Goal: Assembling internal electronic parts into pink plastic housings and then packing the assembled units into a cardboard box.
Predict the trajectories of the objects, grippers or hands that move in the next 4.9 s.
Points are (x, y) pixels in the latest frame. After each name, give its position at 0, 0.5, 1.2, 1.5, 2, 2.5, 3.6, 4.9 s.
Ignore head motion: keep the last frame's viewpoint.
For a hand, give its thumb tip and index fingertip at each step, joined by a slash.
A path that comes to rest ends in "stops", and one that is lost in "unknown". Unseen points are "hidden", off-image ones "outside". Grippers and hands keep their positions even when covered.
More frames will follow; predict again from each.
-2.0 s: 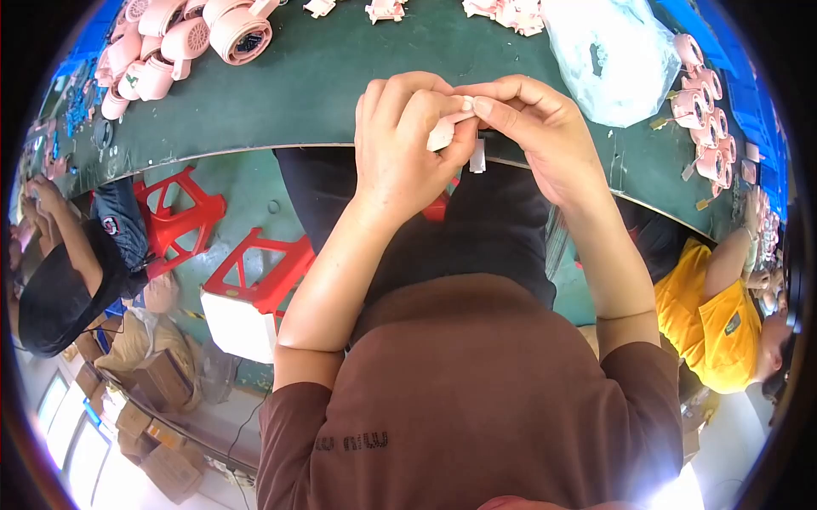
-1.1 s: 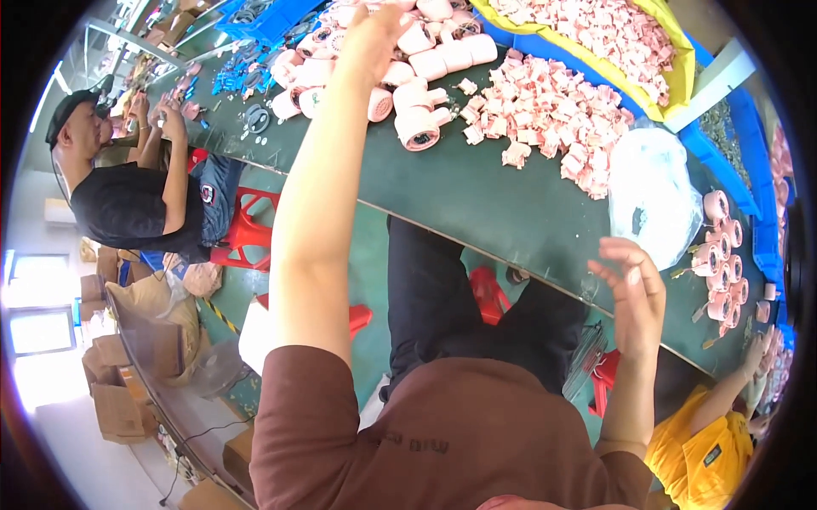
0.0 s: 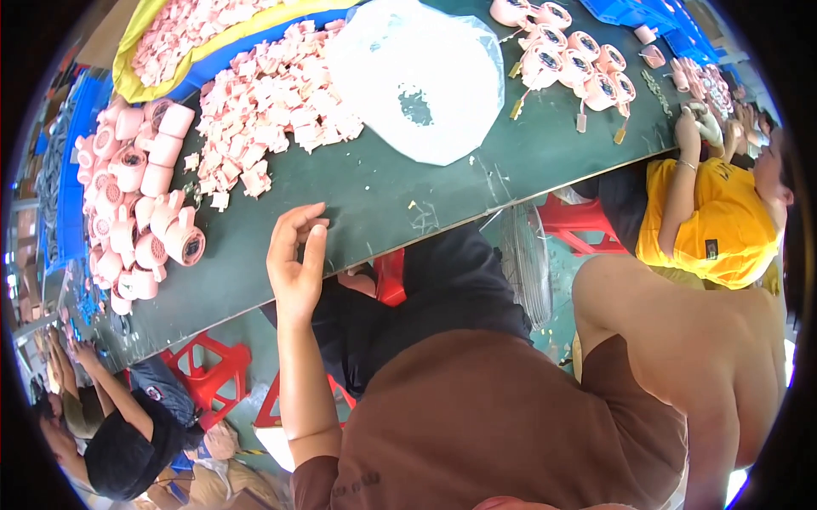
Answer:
pink fan housing: hidden hidden hidden hidden (551, 24) (551, 24) (506, 28) (283, 258)
left hand: (318, 228)/(318, 209) (316, 225)/(319, 209) (317, 223)/(319, 209) (315, 229)/(316, 214) (314, 236)/(319, 224) (324, 239)/(326, 229) (333, 238)/(338, 229) (324, 249)/(294, 229)

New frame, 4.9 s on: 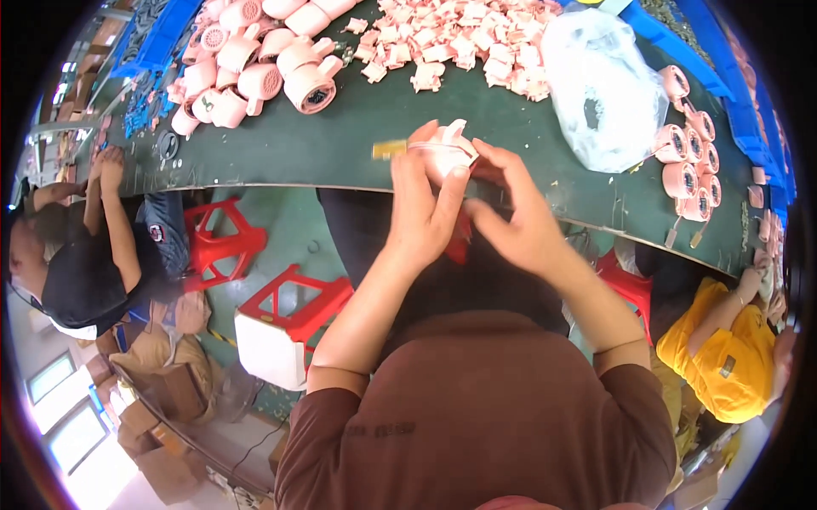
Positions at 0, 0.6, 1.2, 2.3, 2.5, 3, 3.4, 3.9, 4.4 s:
pink fan housing: (446, 154) (467, 174) (451, 180) (404, 189) (420, 190) (462, 202) (448, 170) stops
small pink plastic cover: hidden hidden hidden (449, 78) (441, 136) (490, 157) (476, 168) (467, 162) (463, 163)
left hand: (465, 173)/(442, 139) (479, 178)/(464, 146) (448, 168)/(451, 153) (414, 150)/(428, 158) (423, 154)/(440, 157) (460, 171)/(467, 168) (454, 157)/(449, 148) (454, 167)/(459, 145) (458, 173)/(462, 158)
right hand: (472, 210)/(475, 150) (479, 156)/(481, 149) (484, 171)/(483, 162) (460, 78)/(452, 71) (455, 153)/(444, 131) (499, 168)/(487, 140) (479, 178)/(471, 154) (468, 179)/(462, 146) (460, 188)/(469, 157)

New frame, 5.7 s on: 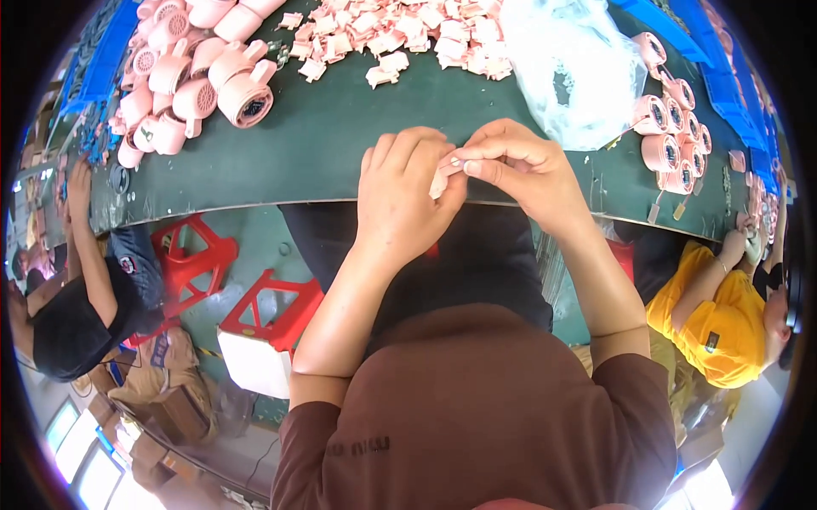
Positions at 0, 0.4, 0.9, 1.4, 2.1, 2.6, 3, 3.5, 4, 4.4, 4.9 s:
pink fan housing: (442, 178) (437, 177) (440, 174) (435, 179) (433, 179) (424, 189) (418, 189) (416, 197) (415, 188) (420, 184) (427, 167)
left hand: (453, 172)/(448, 154) (451, 171)/(437, 146) (455, 167)/(440, 143) (453, 165)/(442, 148) (450, 167)/(442, 154) (446, 184)/(435, 159) (450, 181)/(424, 172) (447, 191)/(430, 184) (448, 196)/(439, 197) (449, 190)/(444, 183) (445, 176)/(425, 140)
right hand: (473, 165)/(463, 155) (460, 162)/(457, 156) (459, 152)/(459, 146) (461, 150)/(454, 143) (463, 158)/(455, 147) (455, 166)/(446, 151) (456, 167)/(444, 150) (458, 190)/(455, 168) (463, 201)/(462, 180) (461, 186)/(459, 169) (456, 147)/(442, 135)

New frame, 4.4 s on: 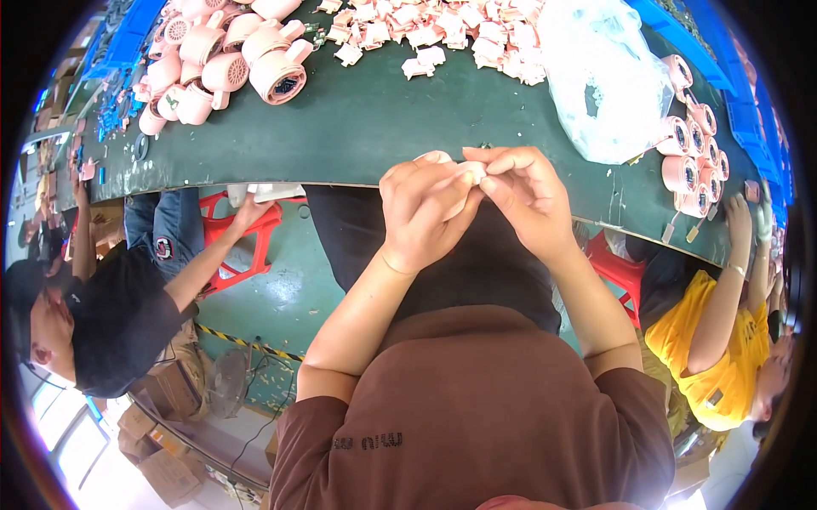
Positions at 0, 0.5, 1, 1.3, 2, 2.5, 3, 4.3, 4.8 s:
pink fan housing: (449, 176) (457, 161) (261, 82) (162, 15) hidden hidden hidden hidden hidden
pink fan housing: hidden hidden hidden hidden hidden (668, 115) (729, 116) (453, 152) (440, 158)
left hand: (476, 186)/(474, 177) (473, 172)/(458, 133) (283, 76)/(241, 69) (187, 18)/(157, 41) (426, 125)/(402, 88) (434, 132)/(423, 104) (442, 133)/(433, 110) (461, 155)/(453, 123) (438, 144)/(439, 133)
right hand: (490, 183)/(490, 165) (487, 144)/(474, 131) (507, 150)/(486, 143) (506, 149)/(488, 146) (662, 149)/(682, 131) (663, 120)/(673, 101) (737, 130)/(727, 115) (449, 117)/(450, 105) (464, 138)/(463, 128)

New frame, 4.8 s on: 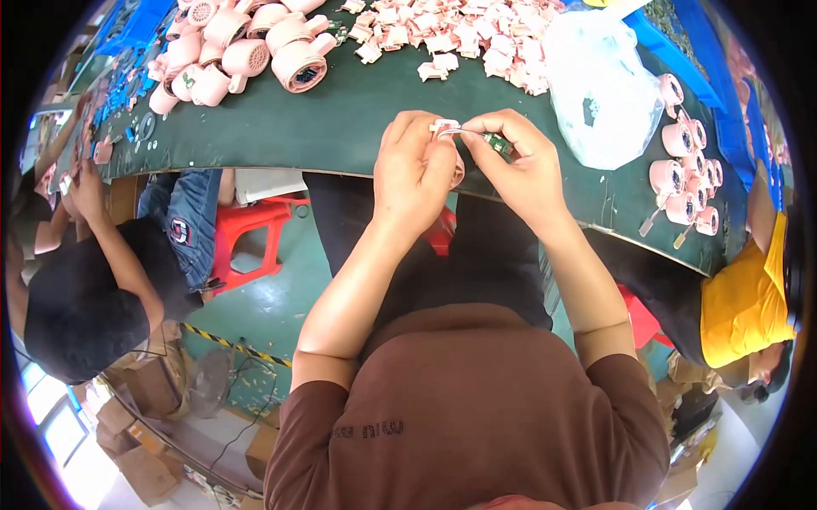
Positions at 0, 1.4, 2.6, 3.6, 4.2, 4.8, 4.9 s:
pink fan housing: (447, 156) (454, 169) (447, 140) (440, 170) (465, 162) (465, 173) (478, 168)
left hand: (446, 142)/(447, 133) (463, 152)/(463, 137) (453, 138)/(451, 119) (433, 128)/(455, 128) (476, 158)/(478, 141) (475, 168)/(482, 150) (487, 163)/(491, 146)
right hand: (470, 138)/(470, 129) (464, 117)/(459, 112) (461, 145)/(458, 114) (483, 144)/(477, 119) (559, 124)/(560, 116) (582, 106)/(582, 97) (569, 126)/(564, 115)

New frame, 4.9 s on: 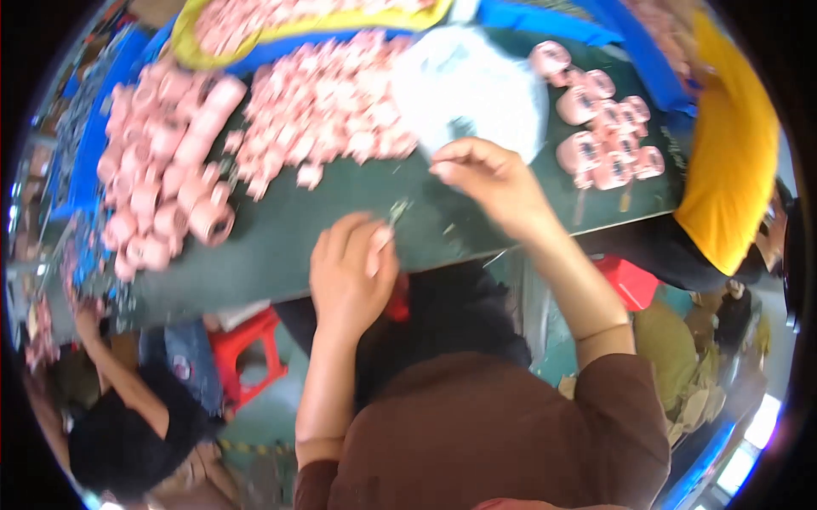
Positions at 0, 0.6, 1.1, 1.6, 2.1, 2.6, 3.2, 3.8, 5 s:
pink fan housing: (377, 252) (376, 250) (376, 249) (363, 253) (116, 151) hidden hidden hidden hidden
red stool with white seat: (240, 316) (240, 316) (240, 316) (240, 316) (240, 316) (240, 316) (251, 273) (272, 305) (318, 470)
left hand: (385, 243)/(379, 228) (386, 244)/(366, 231) (389, 236)/(371, 226) (374, 262)/(346, 227) (136, 157)/(126, 156) (221, 310)/(211, 312) (268, 261)/(271, 267) (278, 312)/(287, 309) (350, 499)/(340, 483)
right hand: (444, 170)/(437, 161) (387, 233)/(376, 226) (394, 220)/(382, 215) (398, 224)/(384, 214) (408, 214)/(405, 215) (411, 205)/(407, 207) (438, 145)/(435, 158) (420, 151)/(426, 167) (398, 176)/(407, 178)

